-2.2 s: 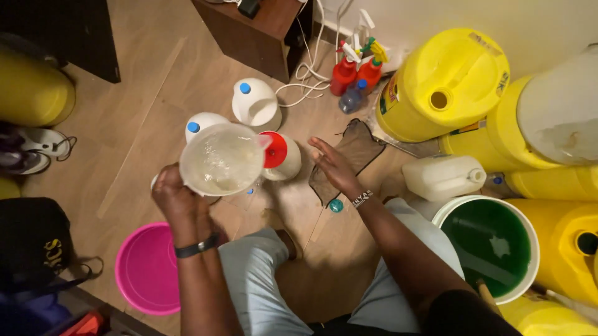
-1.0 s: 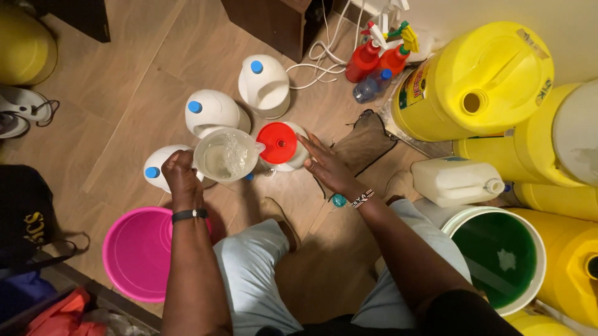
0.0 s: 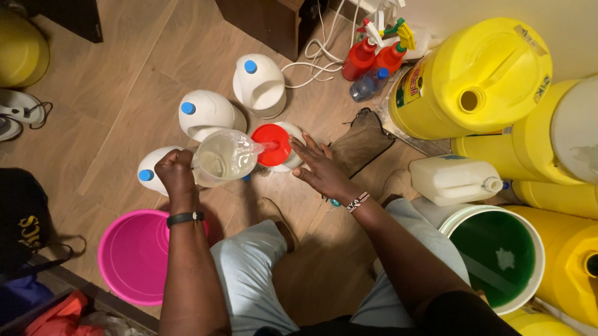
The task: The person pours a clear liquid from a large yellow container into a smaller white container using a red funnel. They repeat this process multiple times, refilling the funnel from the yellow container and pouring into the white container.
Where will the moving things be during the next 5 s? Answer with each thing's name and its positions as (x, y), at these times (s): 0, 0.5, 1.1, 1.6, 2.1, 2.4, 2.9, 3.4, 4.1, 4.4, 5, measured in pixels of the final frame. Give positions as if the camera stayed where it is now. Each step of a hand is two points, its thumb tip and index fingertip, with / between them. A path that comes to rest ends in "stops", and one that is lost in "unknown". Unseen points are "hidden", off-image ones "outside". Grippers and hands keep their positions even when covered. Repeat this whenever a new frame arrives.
left hand: (189, 156)/(186, 168) (189, 155)/(184, 169) (187, 154)/(184, 168) (187, 153)/(182, 168) (185, 151)/(183, 169) (186, 148)/(185, 167) (186, 146)/(186, 166) (187, 144)/(187, 165) stops

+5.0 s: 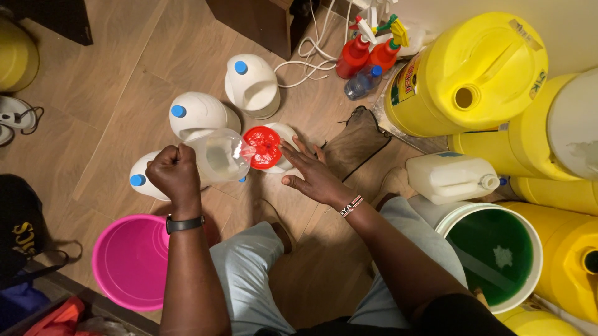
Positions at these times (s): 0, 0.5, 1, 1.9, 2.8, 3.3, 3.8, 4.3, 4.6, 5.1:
left hand: (180, 149)/(183, 172) (182, 149)/(184, 172) (185, 147)/(188, 170) (184, 147)/(189, 169) (185, 147)/(190, 167) (185, 146)/(193, 165) (187, 146)/(195, 164) (190, 143)/(199, 164) stops

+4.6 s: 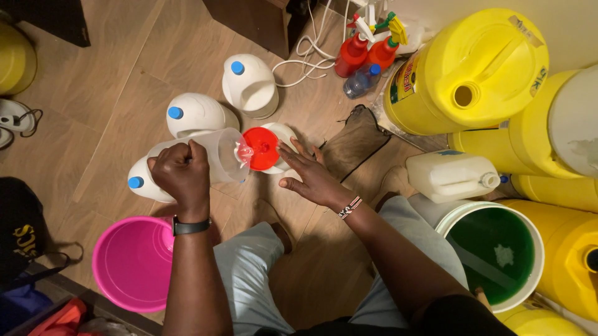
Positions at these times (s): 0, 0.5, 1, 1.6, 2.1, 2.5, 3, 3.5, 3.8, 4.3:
clear plastic measuring jug: (210, 156) (209, 156) (205, 156) (203, 155) (202, 152) (202, 150) (203, 151) (302, 129) (375, 166) (352, 167)
large open yellow jerrycan: (466, 73) (466, 73) (466, 73) (466, 73) (466, 73) (466, 73) (466, 73) (466, 73) (466, 73) (465, 86)
left hand: (189, 144)/(197, 164) (191, 143)/(198, 165) (198, 142)/(204, 164) (206, 139)/(209, 163) (219, 137)/(222, 160) (228, 139)/(230, 159) (201, 137)/(201, 160) (250, 134)/(258, 149) (352, 152)/(349, 170) (331, 153)/(332, 163)
right hand: (279, 184)/(276, 149) (278, 184)/(276, 150) (278, 184)/(276, 150) (279, 185)/(277, 151) (279, 185)/(277, 150) (279, 185)/(277, 151) (280, 184)/(280, 148) (368, 129)/(379, 101) (474, 91)/(473, 78) (504, 86)/(501, 90)

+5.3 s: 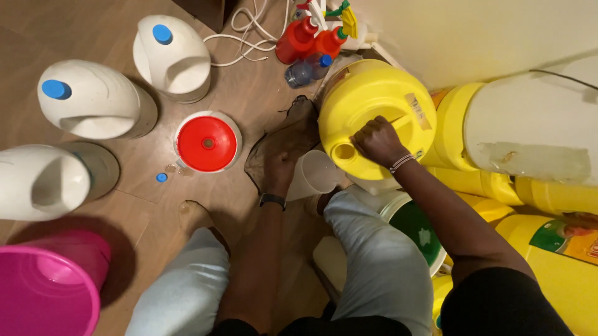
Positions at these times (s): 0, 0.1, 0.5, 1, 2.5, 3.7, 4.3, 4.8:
clear plastic measuring jug: (311, 175) (311, 175) (288, 182) (274, 186) (265, 191) (300, 164) (332, 152) (168, 142)
large open yellow jerrycan: (377, 118) (371, 119) (345, 129) (324, 124) (320, 121) (367, 101) (406, 63) (402, 72)
left hand: (296, 148)/(293, 163) (293, 152)/(294, 165) (260, 161)/(264, 171) (247, 167)/(251, 173) (248, 175)/(248, 180) (275, 148)/(267, 157) (291, 135)/(281, 146) (83, 154)/(75, 168)
right hand: (355, 136)/(363, 141) (349, 140)/(356, 145) (314, 154)/(321, 157) (289, 166)/(298, 164) (284, 172)/(291, 172) (355, 130)/(360, 127) (401, 76)/(408, 55) (289, 134)/(285, 106)

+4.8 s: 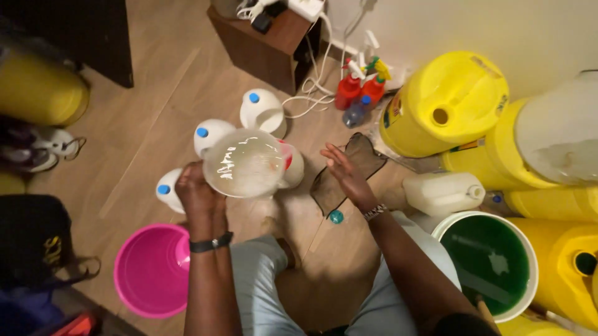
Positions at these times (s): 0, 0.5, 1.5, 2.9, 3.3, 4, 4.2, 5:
clear plastic measuring jug: (246, 163) (213, 180) (230, 181) (231, 178) stops
left hand: (206, 168)/(203, 175) (184, 186)/(181, 191) (200, 180)/(196, 188) (199, 178)/(193, 190) (198, 178)/(193, 190) (198, 174)/(196, 188) stops
right hand: (329, 160)/(329, 143) (297, 163)/(298, 144) (291, 177)/(292, 154) (286, 187)/(288, 160) (286, 189)/(287, 160) stops

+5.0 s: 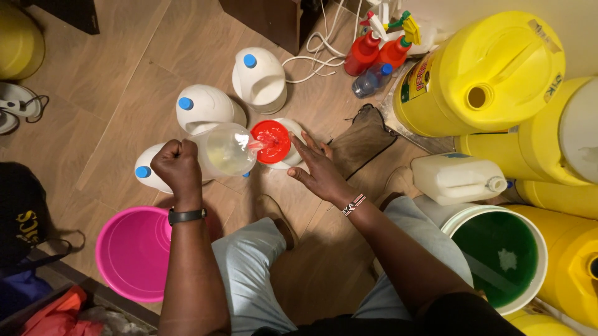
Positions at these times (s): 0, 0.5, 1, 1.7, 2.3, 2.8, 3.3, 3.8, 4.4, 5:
left hand: (186, 144)/(185, 164) (186, 142)/(186, 164) (188, 142)/(190, 164) (189, 141)/(192, 162) (192, 141)/(194, 162) (192, 139)/(195, 161) (194, 139)/(196, 159) (194, 138)/(198, 158) (197, 136)/(200, 157) (199, 137)/(204, 156)

